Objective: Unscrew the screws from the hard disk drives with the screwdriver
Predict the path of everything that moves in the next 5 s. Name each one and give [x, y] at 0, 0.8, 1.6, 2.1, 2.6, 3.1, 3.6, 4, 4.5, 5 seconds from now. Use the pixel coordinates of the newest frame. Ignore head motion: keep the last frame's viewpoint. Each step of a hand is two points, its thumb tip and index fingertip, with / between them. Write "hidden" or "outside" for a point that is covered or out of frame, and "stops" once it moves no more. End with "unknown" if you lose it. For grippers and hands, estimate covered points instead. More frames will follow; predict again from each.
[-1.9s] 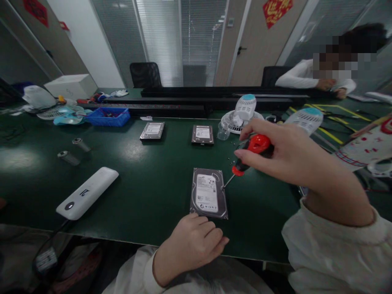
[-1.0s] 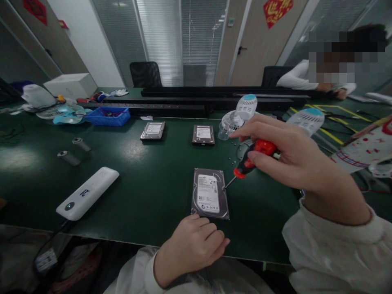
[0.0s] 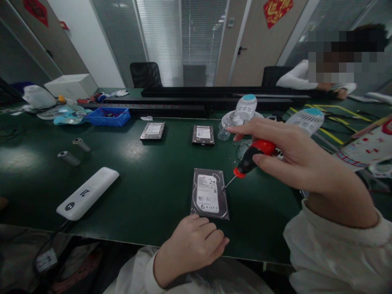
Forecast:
red and black screwdriver: [248, 161] [247, 160] [249, 164] [239, 159] [242, 160] [242, 160] [247, 163] [248, 162] [241, 159] [242, 160]
right hand: [246, 154]/[223, 135] [242, 153]/[224, 128] [242, 161]/[232, 137] [241, 158]/[224, 143] [237, 151]/[232, 147] [239, 151]/[221, 140] [244, 152]/[220, 139] [241, 155]/[227, 142] [244, 157]/[232, 148] [243, 151]/[228, 143]

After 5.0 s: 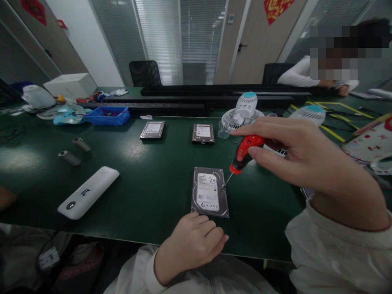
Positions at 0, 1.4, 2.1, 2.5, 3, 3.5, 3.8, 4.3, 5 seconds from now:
left hand: [226, 232]/[217, 240] [226, 233]/[217, 239] [226, 232]/[217, 238] [226, 232]/[218, 238] [226, 232]/[218, 239] [226, 233]/[219, 239] [226, 232]/[219, 239] [225, 230]/[224, 230] [221, 221]/[224, 217]
right hand: [243, 149]/[228, 141] [236, 146]/[228, 133] [239, 150]/[232, 147] [236, 151]/[233, 147] [238, 155]/[236, 145] [237, 153]/[237, 147] [243, 151]/[239, 145] [231, 146]/[241, 141] [236, 153]/[239, 146]

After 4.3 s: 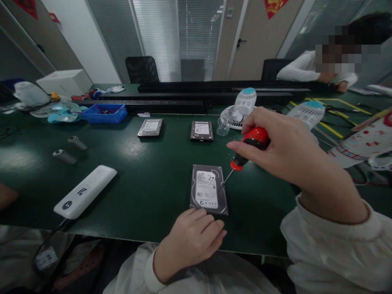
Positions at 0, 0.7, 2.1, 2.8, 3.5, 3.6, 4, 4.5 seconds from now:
red and black screwdriver: [244, 154] [242, 156] [235, 155] [242, 156] [246, 156] [245, 155] [242, 154] [242, 154]
left hand: [224, 227]/[223, 227] [219, 218]/[223, 215] [214, 211]/[218, 210] stops
right hand: [230, 143]/[240, 138] [235, 150]/[237, 142] [224, 147]/[231, 126] [244, 147]/[233, 123] [233, 146]/[238, 135] [238, 144]/[237, 132] [234, 145]/[238, 130] [232, 147]/[241, 128]

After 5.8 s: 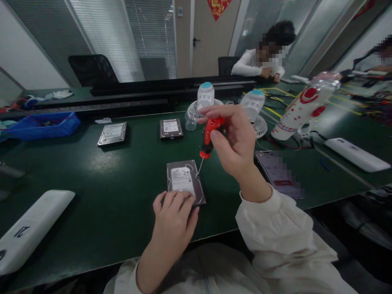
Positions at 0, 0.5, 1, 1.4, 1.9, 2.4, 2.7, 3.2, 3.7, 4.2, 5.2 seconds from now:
right hand: [207, 133]/[204, 122] [195, 139]/[198, 120] [204, 133]/[202, 117] [194, 137]/[195, 120] [200, 134]/[206, 118] [200, 129]/[197, 117] [204, 132]/[200, 113] [203, 133]/[195, 113] [204, 132]/[195, 107] [198, 138]/[196, 98] [192, 139]/[209, 111]

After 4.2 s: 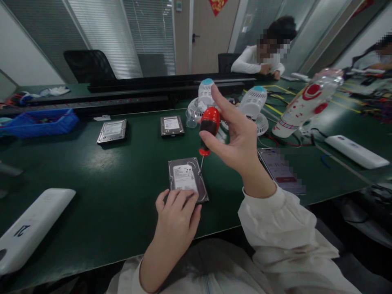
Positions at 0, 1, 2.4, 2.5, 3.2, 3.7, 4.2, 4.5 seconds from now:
right hand: [202, 134]/[202, 92] [197, 135]/[215, 106] [215, 124]/[207, 94] [212, 126]/[204, 102] [199, 135]/[209, 88] [198, 135]/[202, 111] [205, 130]/[202, 113] [216, 125]/[204, 101]

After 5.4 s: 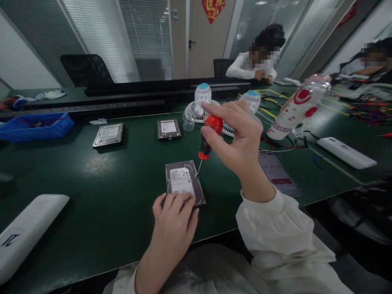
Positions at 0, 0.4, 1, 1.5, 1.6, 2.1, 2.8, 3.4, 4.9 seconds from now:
red and black screwdriver: [206, 144] [205, 143] [204, 142] [203, 143] [204, 143] [205, 142] [243, 149] [225, 190] [232, 202]
right hand: [204, 127]/[196, 111] [192, 138]/[205, 117] [195, 134]/[200, 121] [193, 135]/[196, 120] [191, 134]/[195, 119] [192, 135]/[197, 113] [233, 148]/[251, 146] [224, 195]/[221, 194] [198, 173]/[198, 179]

